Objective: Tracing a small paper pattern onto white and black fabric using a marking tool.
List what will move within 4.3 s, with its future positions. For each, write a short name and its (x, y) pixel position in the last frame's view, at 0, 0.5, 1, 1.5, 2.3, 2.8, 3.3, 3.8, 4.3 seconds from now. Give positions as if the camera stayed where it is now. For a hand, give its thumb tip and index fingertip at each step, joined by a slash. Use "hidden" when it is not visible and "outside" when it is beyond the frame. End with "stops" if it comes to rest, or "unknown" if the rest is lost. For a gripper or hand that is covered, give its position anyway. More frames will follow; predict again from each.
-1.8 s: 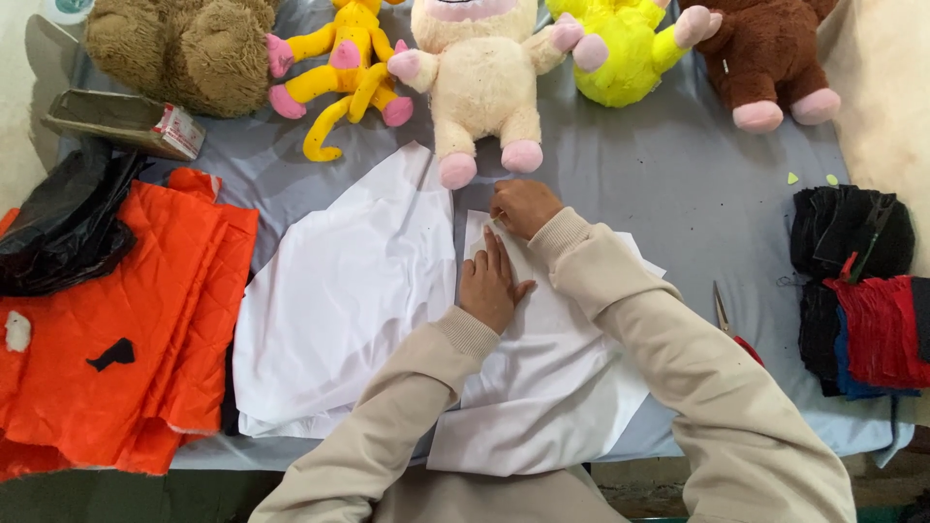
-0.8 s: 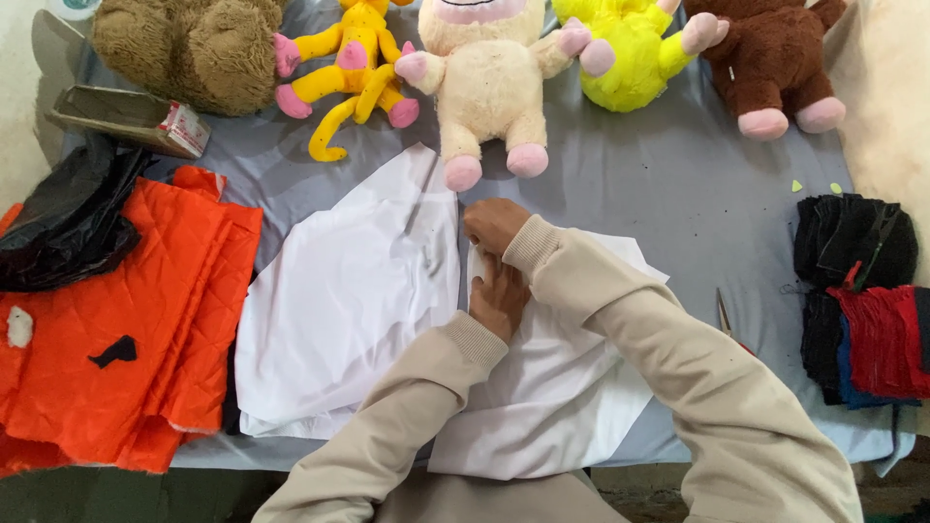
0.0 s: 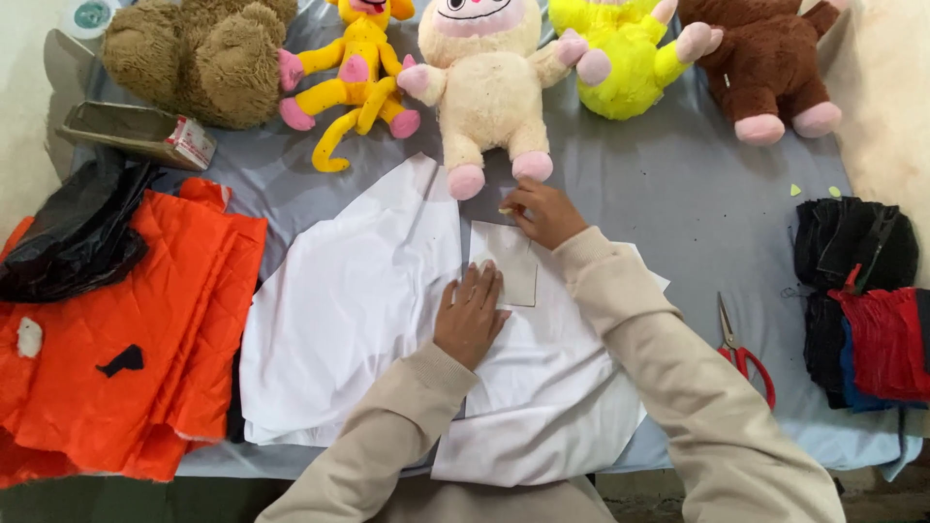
white paper vest pattern: (510, 270) (445, 241) (456, 226) stops
yellow tailor's chalk: (504, 211) hidden hidden hidden hidden (452, 270) hidden hidden hidden
white fabric piece with jagged edges: (356, 308) (337, 309) (343, 311) (384, 318) (391, 330) (405, 334) (313, 402) stops
long black fabric piece: (235, 400) (235, 400) (235, 400) (235, 400) (259, 321) (322, 309) (441, 297) (488, 294) (614, 257)
left hand: (509, 310)/(498, 275) (427, 274)/(423, 251) (429, 265)/(416, 236) (360, 277)/(308, 252) (271, 323)/(248, 318) (406, 291)/(400, 275) (472, 290)/(465, 269) (498, 298)/(492, 284) (498, 322)/(496, 323)
right hand: (509, 212)/(506, 207) (554, 235)/(548, 225) (519, 240)/(508, 238) (468, 281)/(475, 281) (456, 276)/(464, 276) (468, 246)/(444, 263) (564, 237)/(568, 222) (537, 279)/(543, 265) (676, 226)/(654, 225)

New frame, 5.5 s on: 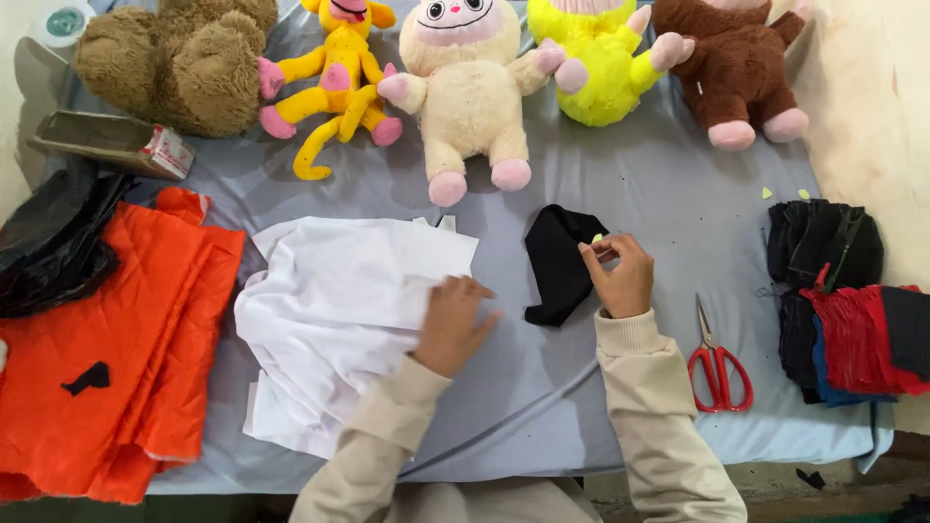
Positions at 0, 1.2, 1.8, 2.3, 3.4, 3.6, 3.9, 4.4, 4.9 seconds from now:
white paper vest pattern: (440, 224) (440, 224) (440, 224) (440, 224) (444, 242) (443, 248) (439, 253) (517, 307) (574, 286)
yellow tailor's chalk: (597, 240) hidden (649, 256) (569, 326) (510, 318) (523, 304) (536, 293) (559, 267) (620, 248)
white fabric piece with straight edge: (363, 298) (355, 298) (355, 298) (355, 298) (329, 294) (322, 301) stops
long black fabric piece: (561, 261) (596, 350) (609, 209) (552, 294) (546, 294) (546, 294) (546, 294) (546, 294) (548, 305)
left hand: (499, 312)/(491, 299) (553, 306)/(541, 360) (549, 265)/(538, 291) (480, 322)/(469, 315) (465, 273)/(455, 245) (460, 274)/(462, 241) (460, 269)/(470, 250) (524, 325)/(538, 315) (535, 297)/(540, 262)
right hand: (579, 246)/(592, 250) (618, 376)/(643, 384) (635, 268)/(632, 264) (557, 358)/(565, 345) (503, 337)/(508, 337) (514, 325)/(515, 319) (529, 311)/(527, 304) (567, 271)/(549, 271) (597, 267)/(611, 250)

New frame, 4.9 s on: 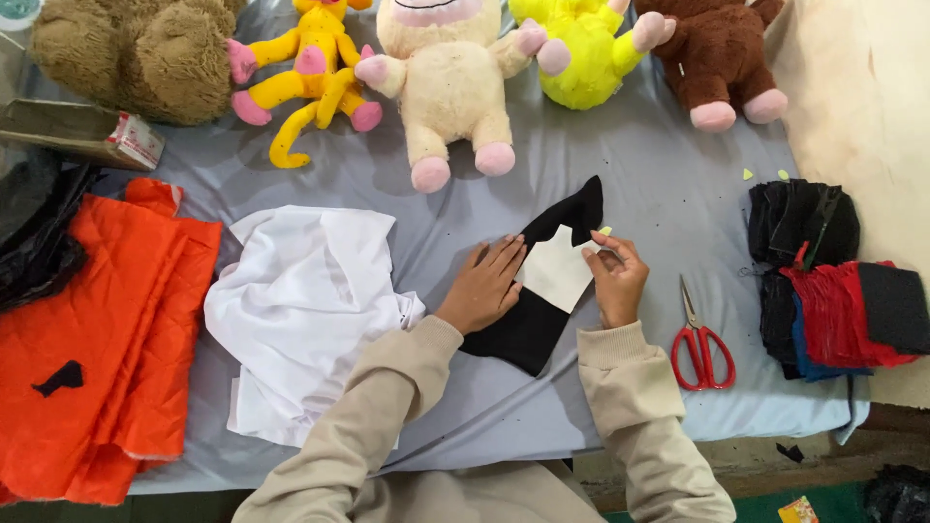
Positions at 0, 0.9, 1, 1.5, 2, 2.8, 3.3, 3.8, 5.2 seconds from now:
white paper vest pattern: (559, 269) (552, 255) (553, 252) (553, 250) (545, 244) (568, 231) (608, 250) (522, 285) (492, 296)
yellow tailor's chalk: (604, 231) (607, 228) (609, 225) (612, 220) (591, 201) (620, 198) (666, 224) (532, 223) (517, 247)
long black fabric piece: (535, 291) (528, 277) (528, 275) (519, 270) (516, 269) (520, 273) (537, 278) (543, 271) (543, 271)
left hand: (522, 283)/(526, 248) (522, 217)/(515, 213) (527, 229)/(515, 211) (507, 343)/(503, 334) (488, 327)/(490, 328) (462, 314)/(494, 296) (475, 305)/(470, 264) (486, 340)/(450, 256) (484, 334)/(463, 266)
right hand: (583, 252)/(596, 234) (587, 249)/(597, 227) (587, 248)/(599, 226) (585, 241)/(602, 219) (573, 220)/(579, 203) (601, 211)/(609, 204) (648, 240)/(654, 231) (528, 243)/(526, 233) (508, 261)/(512, 256)

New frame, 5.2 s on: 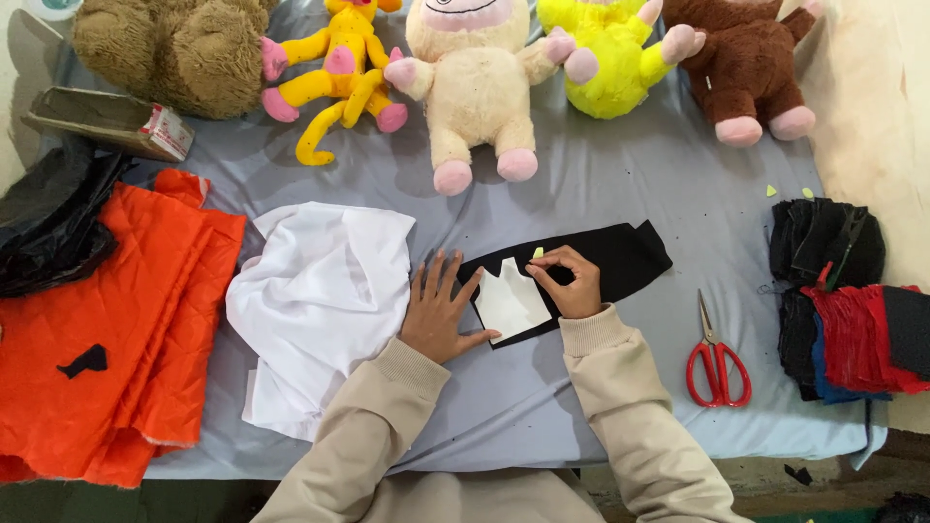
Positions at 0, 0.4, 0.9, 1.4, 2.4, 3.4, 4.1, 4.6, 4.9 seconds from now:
yellow tailor's chalk: (538, 253) (535, 258) (565, 270) (572, 245) (551, 254) stops
cream plush bunny: (478, 87) (478, 87) (484, 85) (477, 111) stops
neon yellow plush doll: (610, 62) (610, 62) (610, 62) (610, 62) (611, 70) (592, 146) stops
dark brown plush doll: (745, 62) (745, 62) (745, 62) (745, 62) (745, 62) (745, 62) (732, 74) (725, 113) (719, 119)
yellow long-tailed plush panther: (344, 58) (344, 58) (344, 58) (344, 58) (344, 58) (345, 56) (358, 106) stops
left hand: (500, 338)/(483, 270) (501, 333)/(485, 267) (477, 184)/(414, 137) (440, 197)/(434, 162) (444, 193)/(423, 153) (342, 127)/(325, 127) (351, 195)/(337, 193) (243, 146)/(242, 155) (194, 92)/(239, 122)
right hand: (528, 266)/(532, 261) (527, 266)/(532, 270) (564, 250)/(582, 261) (591, 213)/(606, 237) (585, 119)/(597, 120) (692, 175)/(690, 185) (685, 142)/(712, 132) (685, 182)/(712, 171) (660, 191)/(690, 182)

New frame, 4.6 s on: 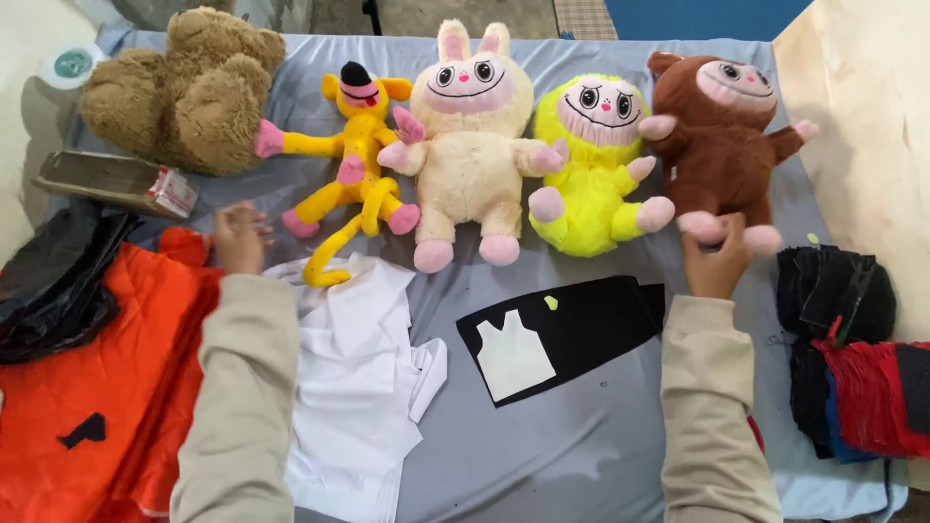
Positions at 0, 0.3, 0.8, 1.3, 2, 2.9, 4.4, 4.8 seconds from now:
yellow tailor's chalk: (551, 302) (551, 302) (551, 302) (551, 302) (553, 299) (556, 306) (544, 329) (552, 326)
shaggy brown teddy bear: (183, 94) (187, 91) (199, 121) (214, 140) stops
left hand: (245, 201)/(244, 209) (198, 151)/(242, 174) (211, 192)/(220, 187) (249, 227)/(256, 229) (487, 377)/(465, 331) (499, 383)/(481, 329) (521, 378)/(511, 331) (495, 366)/(487, 318)
right hand: (686, 232)/(713, 223) (661, 241)/(691, 233) (662, 239)/(692, 242) (660, 244)/(700, 227) (554, 323)/(558, 312) (555, 314)/(560, 306) (540, 338)/(542, 329) (549, 337)/(551, 326)

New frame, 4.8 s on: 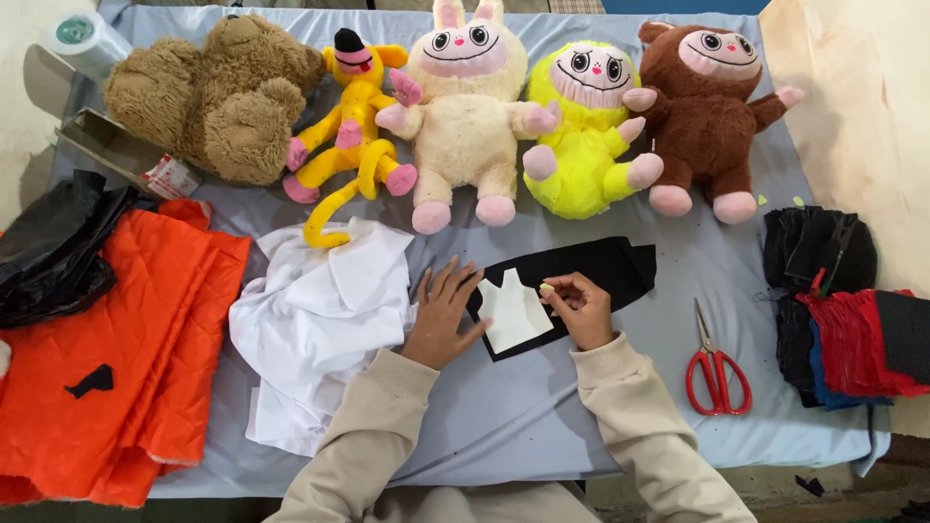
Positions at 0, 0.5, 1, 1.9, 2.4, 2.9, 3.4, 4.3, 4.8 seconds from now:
yellow tailor's chalk: (546, 288) (544, 286) (533, 275) (520, 273) (519, 266) (527, 281) (525, 281) (526, 280) (543, 301)
left hand: (492, 319)/(483, 273) (509, 330)/(507, 305) (528, 323)/(513, 287) (535, 323)/(513, 278) (535, 322)/(513, 277) (536, 323)/(514, 275) (536, 322)/(513, 272) (535, 323)/(526, 311) (533, 323)/(532, 309)
right hand: (543, 293)/(546, 282) (541, 293)/(545, 281) (535, 280)/(538, 273) (523, 272)/(526, 270) (521, 265)/(525, 264) (533, 282)/(532, 279) (530, 282)/(530, 278) (531, 282)/(528, 278) (548, 304)/(549, 302)

